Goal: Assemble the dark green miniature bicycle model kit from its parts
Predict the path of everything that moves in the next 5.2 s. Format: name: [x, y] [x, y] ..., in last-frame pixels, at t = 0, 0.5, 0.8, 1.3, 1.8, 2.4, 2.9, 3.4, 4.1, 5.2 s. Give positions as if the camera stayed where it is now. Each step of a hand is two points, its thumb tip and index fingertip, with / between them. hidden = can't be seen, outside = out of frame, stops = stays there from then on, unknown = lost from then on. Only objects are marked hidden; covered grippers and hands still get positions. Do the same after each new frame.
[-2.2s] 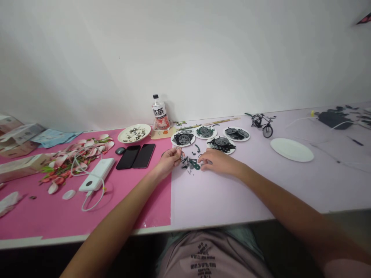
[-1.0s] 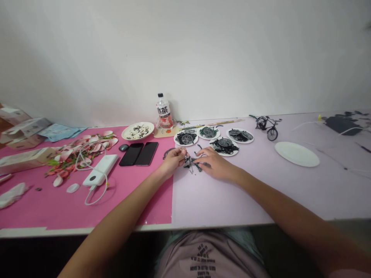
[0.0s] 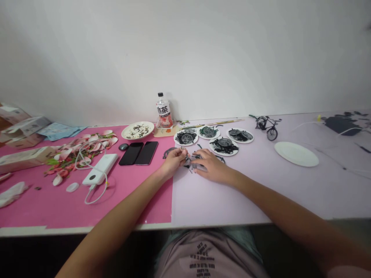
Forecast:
small dark bicycle frame piece: [187, 157] [187, 157] [187, 157] [189, 156] [190, 157] [193, 159] stops
left hand: [190, 150]/[187, 156] [190, 150]/[187, 156] [191, 151]/[187, 155] [191, 152]/[187, 157] [193, 154]/[187, 159] [198, 157]/[191, 160] [197, 157]/[193, 161] [197, 156]/[198, 159] [197, 156]/[198, 158] [196, 154]/[196, 155]
right hand: [194, 170]/[189, 166] [200, 162]/[195, 162] [196, 165]/[194, 165] [195, 166]/[194, 166] [198, 156]/[196, 159] [198, 156]/[197, 159] [196, 158]/[200, 154] [196, 157]/[199, 155] [198, 156]/[198, 155] [207, 145]/[205, 146]

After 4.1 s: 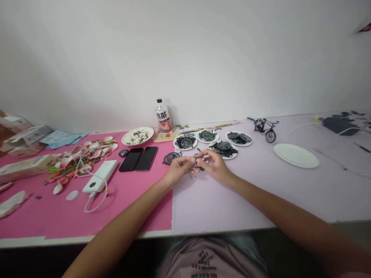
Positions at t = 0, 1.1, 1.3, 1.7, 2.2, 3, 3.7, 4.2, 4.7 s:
small screwdriver: [220, 163] [220, 163] [220, 163] [214, 160] [212, 162] [207, 154] [204, 160] stops
left hand: [196, 160]/[198, 162] [196, 158]/[196, 159] [195, 157]/[195, 158] [196, 158]/[196, 160] [196, 159]/[196, 161] [191, 154]/[190, 155] [194, 157]/[193, 158] stops
right hand: [197, 160]/[198, 159] [206, 149]/[205, 150] [216, 140]/[215, 142] [216, 165]/[218, 165] [212, 164]/[215, 169] [203, 155]/[201, 156] [200, 159]/[197, 159] stops

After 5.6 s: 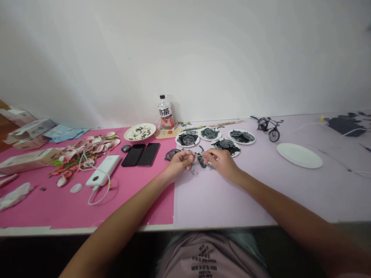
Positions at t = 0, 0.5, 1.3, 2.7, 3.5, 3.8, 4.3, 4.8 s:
left hand: [195, 157]/[194, 158] [196, 159]/[194, 158] [198, 164]/[195, 165] [196, 162]/[193, 163] [194, 163]/[190, 164] [195, 165]/[191, 166] stops
right hand: [204, 154]/[205, 162] [204, 156]/[203, 156] [203, 156]/[212, 168] [202, 156]/[205, 164] [200, 158]/[207, 169] [201, 159]/[205, 164] stops

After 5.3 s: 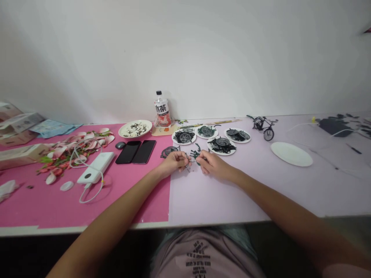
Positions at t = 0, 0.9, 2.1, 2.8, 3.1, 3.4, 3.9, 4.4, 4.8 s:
left hand: [192, 162]/[186, 164] [191, 156]/[185, 159] [192, 155]/[187, 159] [190, 153]/[188, 157] [193, 154]/[187, 159] [189, 151]/[184, 157] [189, 149]/[188, 152] [189, 150]/[186, 156] [188, 153]/[187, 158]
right hand: [197, 159]/[202, 165] [196, 158]/[196, 160] [197, 152]/[203, 164] [197, 158]/[196, 160] [197, 159]/[201, 169] [193, 152]/[197, 165] [192, 152]/[195, 164] [192, 159]/[199, 166] [195, 156]/[198, 166]

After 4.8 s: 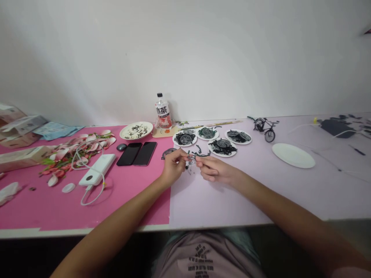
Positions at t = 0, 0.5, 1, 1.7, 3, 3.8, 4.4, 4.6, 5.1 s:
right hand: [197, 158]/[199, 167] [195, 154]/[196, 166] [197, 160]/[197, 163] [196, 154]/[200, 168] [196, 156]/[199, 168] [195, 163]/[196, 167] [196, 155]/[201, 167] [197, 157]/[203, 167] [198, 159]/[196, 159]

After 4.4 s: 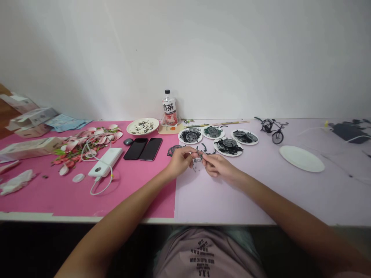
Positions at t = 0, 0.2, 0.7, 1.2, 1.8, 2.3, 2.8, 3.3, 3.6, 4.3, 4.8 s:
right hand: [202, 153]/[206, 165] [202, 155]/[208, 165] [204, 157]/[201, 157] [203, 156]/[204, 166] [203, 154]/[199, 164] [202, 160]/[201, 163] [205, 156]/[207, 166] [202, 159]/[200, 163] [202, 161]/[201, 165] [203, 154]/[203, 166] [208, 158]/[202, 160]

